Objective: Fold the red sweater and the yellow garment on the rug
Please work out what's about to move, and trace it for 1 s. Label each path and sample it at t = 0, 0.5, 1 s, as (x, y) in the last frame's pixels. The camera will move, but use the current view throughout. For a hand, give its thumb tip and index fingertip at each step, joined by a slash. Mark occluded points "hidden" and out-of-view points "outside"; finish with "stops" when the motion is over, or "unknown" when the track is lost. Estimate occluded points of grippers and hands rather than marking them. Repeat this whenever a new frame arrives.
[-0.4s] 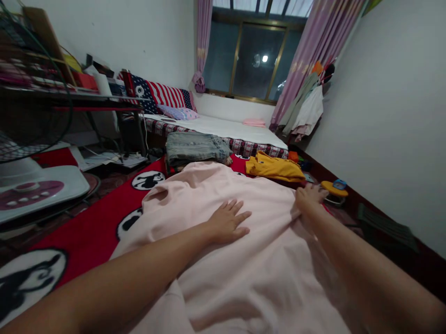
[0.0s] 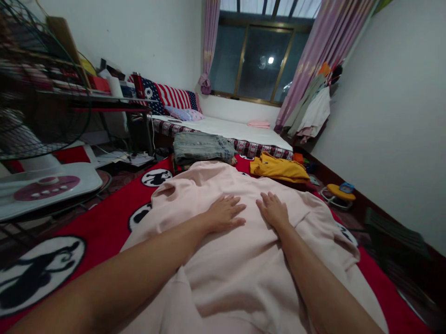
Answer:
pale pink sweatshirt: (240, 249) (232, 244) (225, 242)
left hand: (245, 221)/(246, 209) (189, 168)/(186, 167) (195, 153)/(191, 150)

